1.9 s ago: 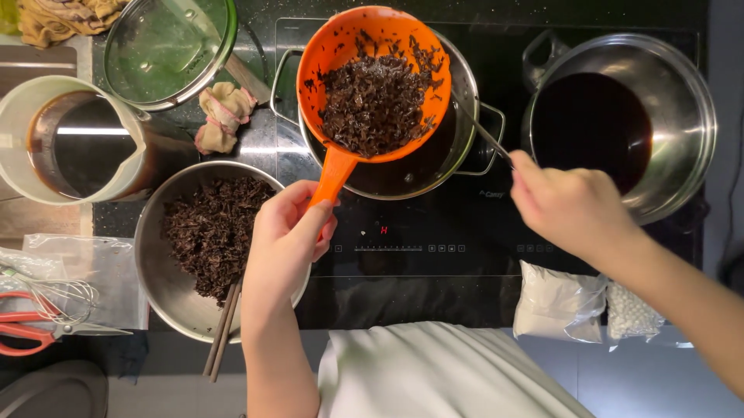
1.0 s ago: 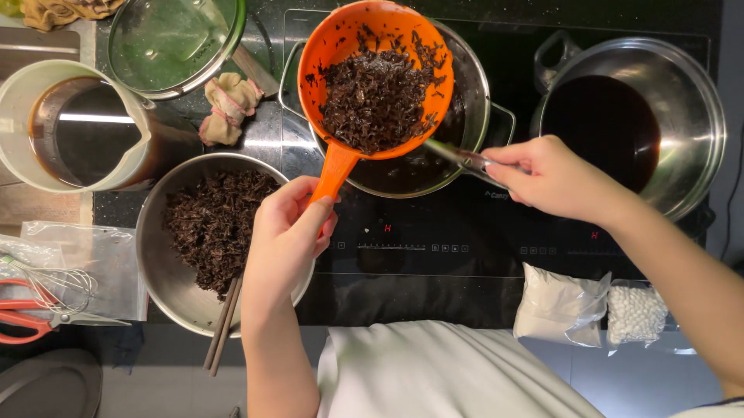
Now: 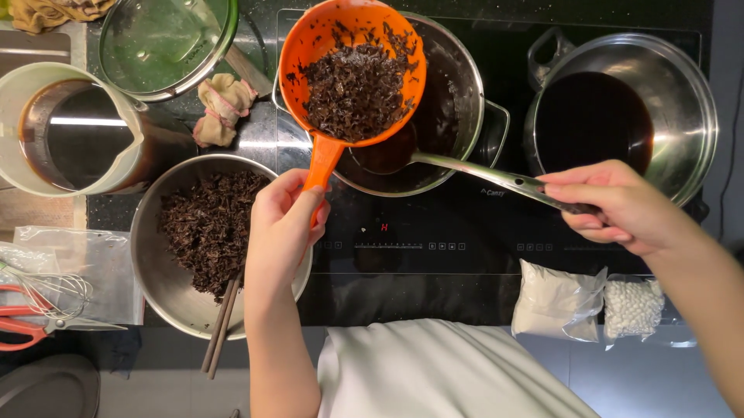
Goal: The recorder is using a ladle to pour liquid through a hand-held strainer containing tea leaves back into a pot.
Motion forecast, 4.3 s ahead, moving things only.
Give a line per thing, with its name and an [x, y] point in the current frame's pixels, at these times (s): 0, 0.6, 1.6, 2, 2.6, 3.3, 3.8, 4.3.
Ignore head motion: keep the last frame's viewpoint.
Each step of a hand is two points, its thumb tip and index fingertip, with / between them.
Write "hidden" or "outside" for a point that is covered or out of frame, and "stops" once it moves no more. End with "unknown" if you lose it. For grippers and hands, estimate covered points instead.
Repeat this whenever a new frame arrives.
orange plastic strainer: [351, 78] [342, 70] [361, 100] [386, 122] [377, 106] [376, 93] stops
long steel ladle: [471, 170] [518, 173] [541, 153] [510, 142] [587, 101] [482, 113] [470, 131] [441, 175]
left hand: [321, 184]/[330, 186] [316, 173]/[326, 175] [342, 189]/[350, 192] [358, 203]/[366, 202] [348, 200]/[354, 201] [341, 201]/[348, 200] stops
right hand: [559, 190]/[532, 180] [627, 211]/[590, 196] [682, 204]/[638, 193] [614, 228]/[604, 199] [698, 178]/[660, 170] [537, 158]/[537, 144] [525, 165]/[513, 153] [504, 193]/[485, 189]

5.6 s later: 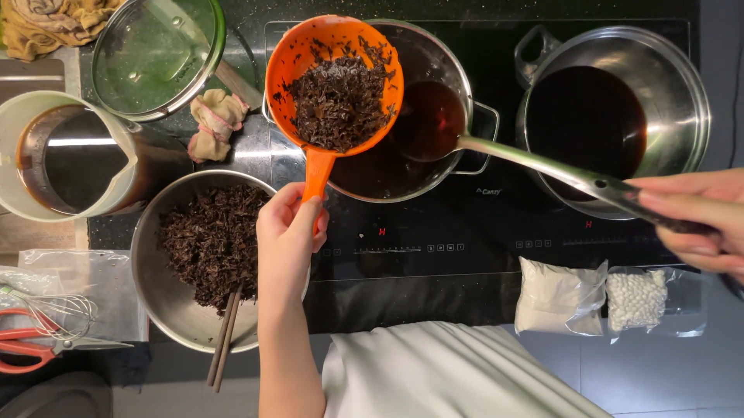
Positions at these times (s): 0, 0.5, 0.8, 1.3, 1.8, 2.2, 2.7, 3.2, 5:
orange plastic strainer: [334, 92] [332, 92] [345, 99] [372, 119] [364, 115] [353, 104] [347, 102] [343, 101] [317, 83]
long steel ladle: [535, 161] [524, 152] [517, 145] [502, 131] [522, 107] [518, 109] [464, 93] [480, 117] hidden
left hand: [318, 195]/[325, 194] [319, 191]/[327, 192] [331, 192]/[339, 195] [351, 204]/[359, 202] [342, 205]/[349, 207] [330, 203]/[339, 206] [325, 205]/[334, 208] [320, 204]/[329, 207] [304, 189]/[313, 187]

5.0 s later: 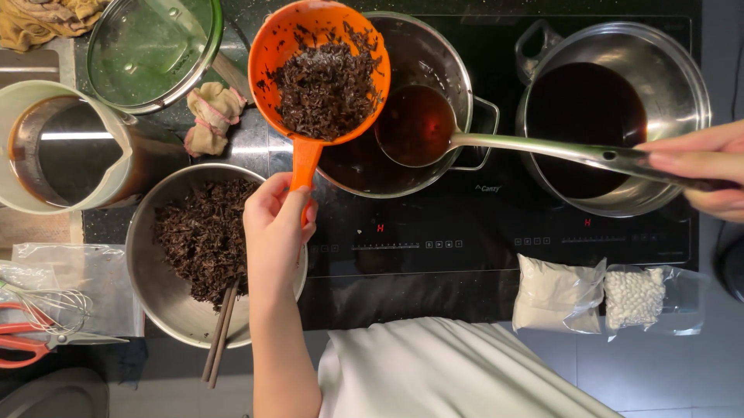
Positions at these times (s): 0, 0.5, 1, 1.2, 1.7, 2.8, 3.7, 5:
orange plastic strainer: [319, 79] [336, 92] [376, 111] [372, 115] [375, 115] [380, 103] [382, 109] [366, 99]
long steel ladle: hidden hidden [521, 108] [499, 116] [483, 149] [477, 139] [466, 156] [447, 162]
left hand: [305, 185]/[314, 183] [320, 187]/[329, 189] [351, 198]/[358, 202] [349, 199]/[356, 203] [360, 197]/[351, 199] [365, 201]/[356, 199] [365, 202]/[355, 198] [358, 194]/[350, 195]

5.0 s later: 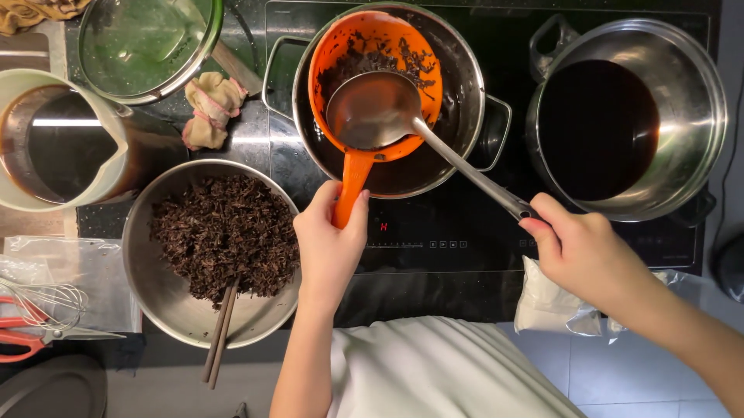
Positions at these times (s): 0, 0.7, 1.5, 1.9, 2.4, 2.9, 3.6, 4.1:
orange plastic strainer: [374, 92] [371, 90] [395, 113] [399, 116] [356, 90] [331, 86] [350, 97] [333, 100]
long steel ladle: [456, 160] [466, 157] [489, 153] [500, 132] [514, 141] [495, 150] [457, 163] [450, 170]
left hand: [363, 191]/[355, 192] [353, 189]/[344, 191] [359, 203]/[349, 205] [360, 203]/[349, 205] [334, 189]/[325, 187] [323, 197]/[324, 196] [339, 198]/[338, 197] [323, 222]/[324, 215]
right hand: [529, 224]/[540, 228] [554, 219]/[557, 214] [594, 177]/[575, 169] [595, 129]/[586, 151] [640, 197]/[599, 195] [568, 223]/[529, 225] [508, 216]/[472, 223] [496, 221]/[463, 229]

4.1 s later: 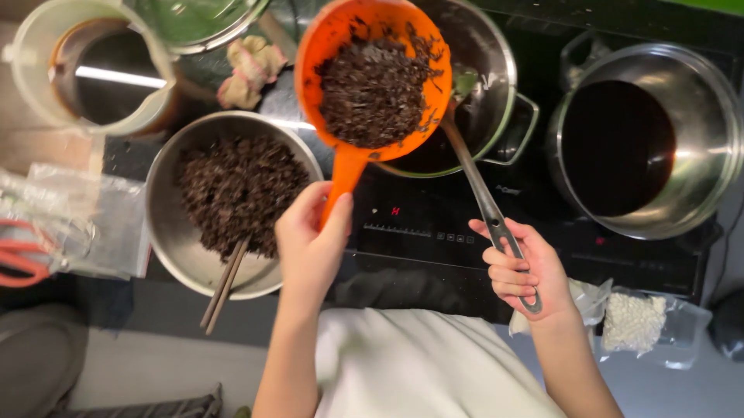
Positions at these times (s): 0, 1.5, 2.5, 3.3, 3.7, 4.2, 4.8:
orange plastic strainer: [372, 84] [222, 183] [223, 179] [213, 173] [172, 172] [269, 121] [386, 71]
long steel ladle: [468, 166] [409, 132] [409, 132] [409, 132] [409, 132] [423, 138] [471, 128]
left hand: [345, 198]/[346, 192] [211, 279]/[196, 257] [185, 282]/[184, 274] [206, 280]/[188, 262] [209, 282]/[202, 271] [270, 257]/[274, 238] [354, 182]/[359, 171]
right hand: [505, 224]/[473, 228] [432, 242]/[408, 245] [423, 248]/[403, 254] [438, 230]/[418, 240] [442, 222]/[411, 237] [441, 209]/[421, 203] [514, 188]/[514, 158]

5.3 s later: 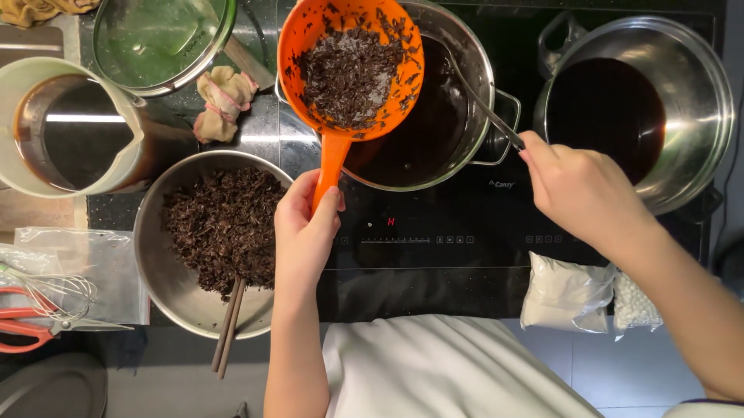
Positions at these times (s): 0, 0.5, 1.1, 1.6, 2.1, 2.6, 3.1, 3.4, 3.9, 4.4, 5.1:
orange plastic strainer: [350, 71] [336, 68] [325, 65] [317, 60] [326, 63] [328, 66] [318, 67] [321, 74] [317, 78] [306, 85] [218, 189]
long steel ladle: [477, 100] [461, 144] [460, 161] [492, 139] [495, 144] [497, 128] [488, 125] [479, 133] [479, 124] [518, 124] [496, 139]
left hand: [337, 188]/[338, 173] [325, 186]/[328, 170] [317, 181]/[321, 167] [306, 176]/[316, 161] [310, 179]/[321, 163] [312, 180]/[323, 165] [305, 185]/[315, 170] [304, 194]/[316, 178] [304, 202]/[314, 183] [293, 210]/[306, 191] [229, 309]/[234, 289]
right hand: [527, 158]/[529, 142] [527, 172]/[506, 157] [546, 176]/[515, 169] [610, 169]/[568, 156] [579, 203]/[563, 180] [570, 204]/[564, 181] [555, 186]/[551, 167] [549, 174]/[543, 155] [508, 120]/[498, 112] [567, 161]/[563, 167] [564, 156]/[564, 151]

